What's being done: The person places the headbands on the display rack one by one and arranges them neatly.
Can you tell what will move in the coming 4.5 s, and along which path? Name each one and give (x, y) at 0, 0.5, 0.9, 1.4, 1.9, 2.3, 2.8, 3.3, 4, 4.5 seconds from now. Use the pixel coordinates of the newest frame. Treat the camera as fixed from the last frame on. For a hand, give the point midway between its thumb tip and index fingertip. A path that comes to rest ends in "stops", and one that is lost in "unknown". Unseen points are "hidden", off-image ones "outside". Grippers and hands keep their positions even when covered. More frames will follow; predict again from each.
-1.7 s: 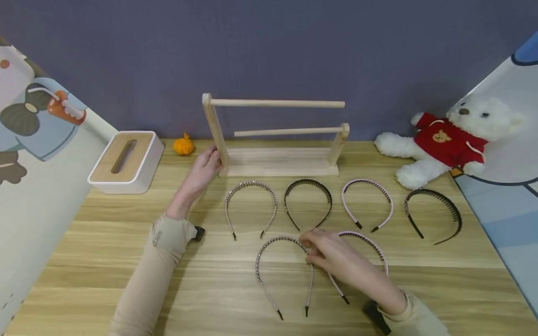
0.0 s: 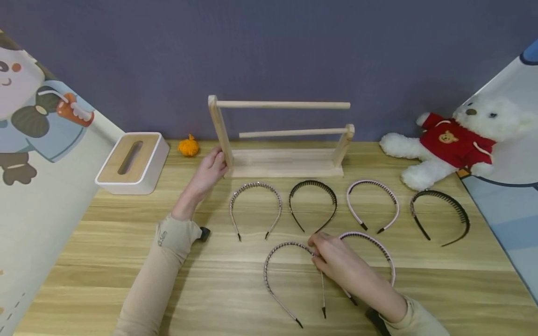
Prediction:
thin pink beaded headband: (294, 274) (295, 275) (295, 274) (296, 275) (296, 274) (293, 267) (294, 256) (299, 241) (316, 218) (327, 198)
right hand: (313, 254) (314, 256) (314, 256) (313, 257) (314, 257) (312, 252) (315, 248) (319, 248) (338, 231) (353, 215)

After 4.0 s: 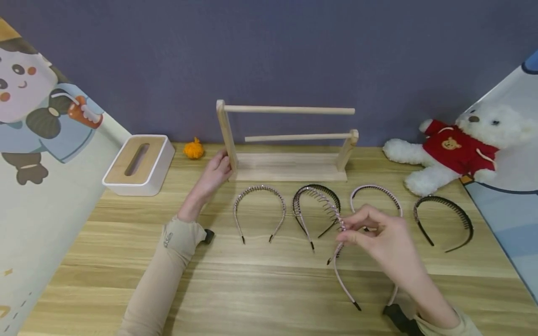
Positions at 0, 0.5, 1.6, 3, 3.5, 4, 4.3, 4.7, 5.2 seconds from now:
thin pink beaded headband: (321, 220) (333, 201) (372, 158) (375, 128) (369, 125) (360, 122) (354, 122) (342, 120) (330, 117)
right hand: (342, 233) (357, 218) (394, 176) (394, 142) (386, 138) (376, 135) (370, 133) (358, 131) (347, 129)

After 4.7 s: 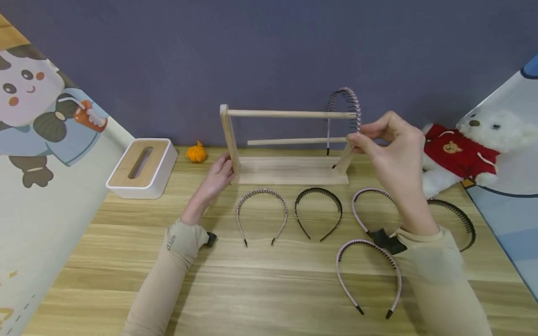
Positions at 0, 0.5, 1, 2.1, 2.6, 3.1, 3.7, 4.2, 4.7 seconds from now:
thin pink beaded headband: (344, 123) (332, 121) (322, 119) (304, 116) (292, 116) (285, 117) (273, 115) (266, 112) (257, 115)
right hand: (360, 134) (349, 132) (339, 132) (320, 128) (307, 129) (299, 132) (286, 128) (278, 127) (267, 130)

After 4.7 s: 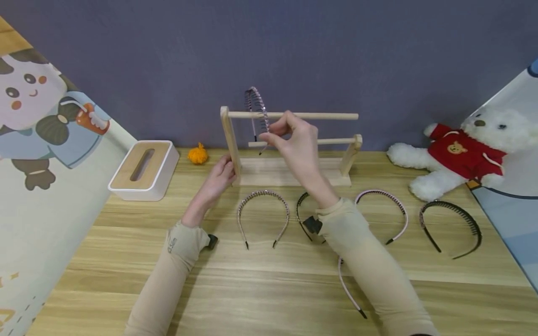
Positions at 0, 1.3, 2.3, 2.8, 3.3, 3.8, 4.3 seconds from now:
thin pink beaded headband: (258, 117) (238, 128) (238, 139) stops
right hand: (268, 132) (243, 141) (250, 148) (288, 155) (341, 168) (365, 204) (374, 236)

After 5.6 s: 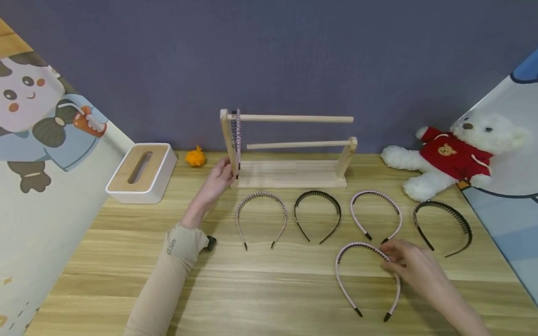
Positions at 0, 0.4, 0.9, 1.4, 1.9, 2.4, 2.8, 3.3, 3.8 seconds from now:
pink headband with black teeth: (367, 275) (367, 275) (368, 276) (369, 275) (369, 274) (374, 264) (374, 256) (376, 241) (379, 226)
right hand: (385, 260) (385, 261) (388, 262) (390, 264) (390, 260) (403, 254) (406, 247) (408, 236) (405, 230)

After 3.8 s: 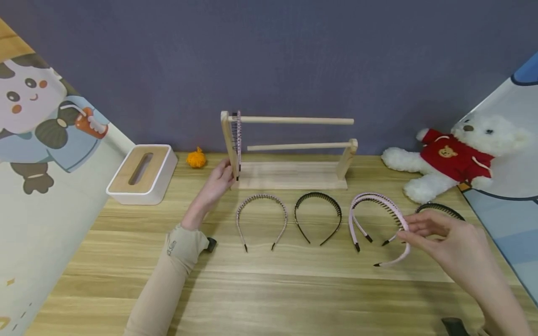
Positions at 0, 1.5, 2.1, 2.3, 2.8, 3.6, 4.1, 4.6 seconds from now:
pink headband with black teeth: (379, 228) (377, 197) (377, 172) (376, 164) (374, 151) (372, 141) (360, 136) (354, 135)
right hand: (406, 232) (405, 199) (406, 172) (404, 165) (401, 151) (397, 139) (384, 134) (375, 132)

